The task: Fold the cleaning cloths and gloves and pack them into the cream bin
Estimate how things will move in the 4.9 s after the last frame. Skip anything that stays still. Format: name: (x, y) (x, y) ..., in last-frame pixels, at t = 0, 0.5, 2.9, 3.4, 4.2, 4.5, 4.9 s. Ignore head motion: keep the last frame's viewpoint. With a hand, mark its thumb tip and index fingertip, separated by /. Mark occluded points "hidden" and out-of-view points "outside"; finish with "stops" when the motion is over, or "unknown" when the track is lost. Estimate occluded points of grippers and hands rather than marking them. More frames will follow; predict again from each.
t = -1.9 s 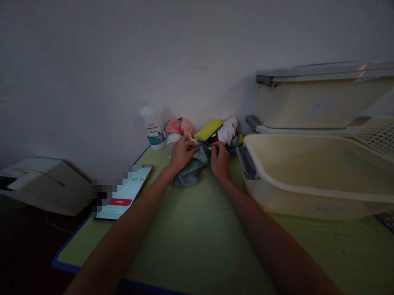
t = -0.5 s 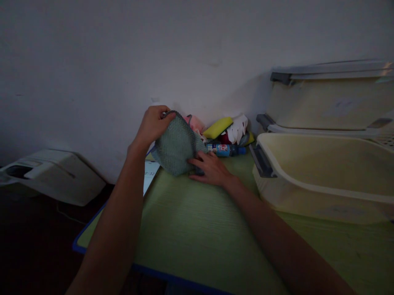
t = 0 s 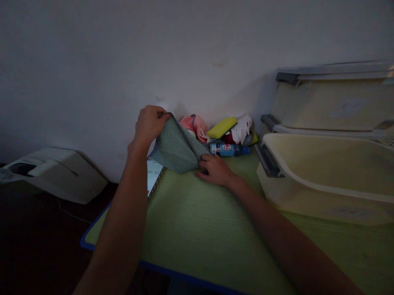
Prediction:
green textured cleaning cloth: (177, 148) (173, 142) (216, 209) (204, 213) (222, 225) (222, 225) (215, 222)
left hand: (169, 114)/(169, 117) (160, 107)/(159, 109) (153, 143)/(138, 117) (198, 197)/(202, 174) (227, 234)/(218, 192) (211, 193)/(204, 171) (202, 197)/(201, 176)
right hand: (196, 172)/(202, 172) (203, 166)/(203, 168) unknown

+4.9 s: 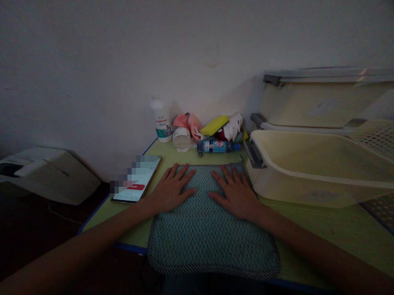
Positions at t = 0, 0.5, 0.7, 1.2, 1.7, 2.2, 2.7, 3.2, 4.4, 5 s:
green textured cleaning cloth: (208, 211) (210, 212) (212, 213) (207, 221) (204, 228) (202, 216) (203, 216) (204, 210) (203, 211) (199, 210)
left hand: (196, 190)/(195, 171) outside/(212, 238) (173, 268)/(206, 246) (148, 268)/(183, 253) (150, 233)/(158, 234) (167, 194)/(171, 196) (167, 188)/(172, 190) (170, 190)/(176, 190) (186, 208)/(178, 183) (169, 211)/(165, 190)
right hand: (208, 194)/(213, 172) (248, 287)/(226, 230) (264, 269)/(230, 239) (269, 272)/(234, 256) (261, 231)/(252, 234) (248, 194)/(233, 193) (245, 192)/(228, 188) (240, 190)/(230, 191) (217, 209)/(226, 188) (213, 211)/(220, 188)

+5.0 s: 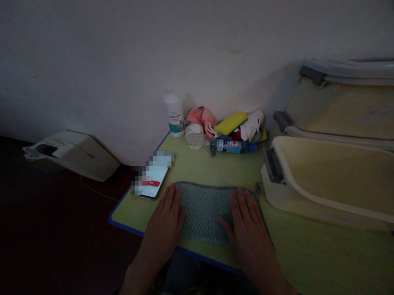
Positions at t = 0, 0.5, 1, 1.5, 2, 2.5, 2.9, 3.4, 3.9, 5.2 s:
green textured cleaning cloth: (209, 213) (211, 215) (211, 216) (211, 216) (211, 215) (211, 215) (213, 214) stops
left hand: (182, 210)/(178, 190) (175, 184)/(181, 177) (176, 184)/(181, 184) (175, 184)/(180, 184) (179, 181)/(180, 183) (179, 180)/(179, 184) (179, 182)/(180, 186) (180, 182)/(181, 185) (178, 184)/(180, 185) (192, 210)/(184, 185)
right hand: (223, 216)/(231, 193) (260, 224)/(249, 210) (262, 221)/(256, 211) (261, 221)/(257, 212) (264, 223)/(256, 220) (267, 226)/(257, 222) (240, 222)/(230, 217) (175, 230)/(174, 228) (179, 228)/(174, 233) (232, 216)/(245, 193)

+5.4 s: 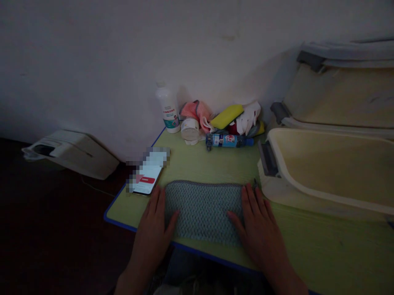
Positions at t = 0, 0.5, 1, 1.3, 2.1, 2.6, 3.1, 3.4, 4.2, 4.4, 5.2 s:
green textured cleaning cloth: (207, 211) (206, 210) (191, 199) (211, 207) (214, 207) (214, 207) (216, 207) (216, 210) (213, 207) stops
left hand: (177, 210)/(167, 188) (163, 218)/(154, 211) (148, 190)/(144, 194) (194, 208)/(196, 212) (232, 241)/(236, 243) (226, 232)/(232, 231) (211, 207)/(213, 185) (216, 210)/(214, 185) (227, 241)/(232, 247) (226, 241)/(233, 247) (222, 243)/(232, 250)
right hand: (228, 211)/(241, 187) (236, 224)/(235, 202) (218, 231)/(209, 216) (242, 246)/(228, 238) (244, 251)/(229, 245) (252, 240)/(237, 231) (213, 218)/(218, 192) (210, 223)/(216, 194) (249, 257)/(238, 256) (250, 263)/(240, 265) (246, 258)/(236, 261)

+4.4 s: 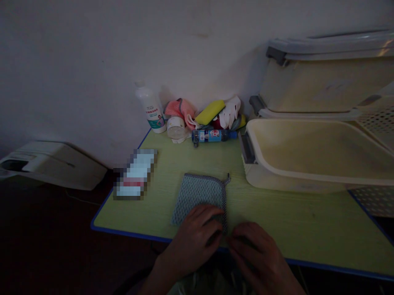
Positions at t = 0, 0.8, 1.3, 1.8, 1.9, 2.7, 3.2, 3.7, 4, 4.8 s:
left hand: (216, 229)/(222, 233) (212, 232)/(221, 236) (218, 221)/(219, 193) (217, 225)/(213, 185) (219, 226)/(212, 186) (206, 187)/(216, 187) (204, 189)/(213, 188) (203, 191)/(212, 188) (204, 190)/(211, 188) (205, 183)/(205, 183)
right hand: (237, 244)/(228, 248) (233, 240)/(225, 245) (230, 228)/(225, 238) (220, 219)/(214, 223) (223, 209)/(218, 211) (230, 190)/(227, 190) (229, 190)/(224, 185) (227, 188)/(225, 172) (228, 187)/(221, 180) (219, 194)/(210, 191)

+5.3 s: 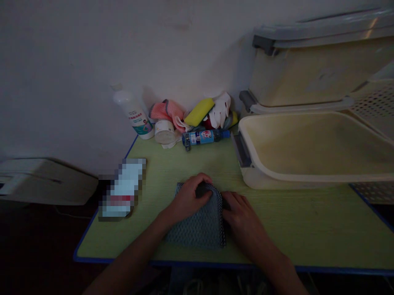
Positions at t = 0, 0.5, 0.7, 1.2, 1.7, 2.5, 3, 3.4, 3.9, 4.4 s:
green textured cleaning cloth: (197, 216) (199, 215) (199, 215) (200, 214) (199, 213) (198, 213) (198, 210) (210, 240) (206, 226) (208, 225)
left hand: (207, 192)/(211, 185) (211, 193)/(217, 188) (216, 198)/(216, 198) (211, 208)/(218, 195) (191, 250)/(198, 213) (170, 233)/(185, 221) (172, 225)/(182, 214) (174, 213)/(176, 209) (196, 218)/(201, 195) (205, 232)/(208, 201)
right hand: (224, 210)/(218, 216) (232, 205)/(217, 198) (227, 211)/(216, 209) (227, 243)/(211, 226) (233, 235)/(212, 223) (230, 238)/(212, 226) (231, 226)/(217, 218) (242, 211)/(235, 205) (225, 216)/(206, 197) (209, 226)/(203, 200)

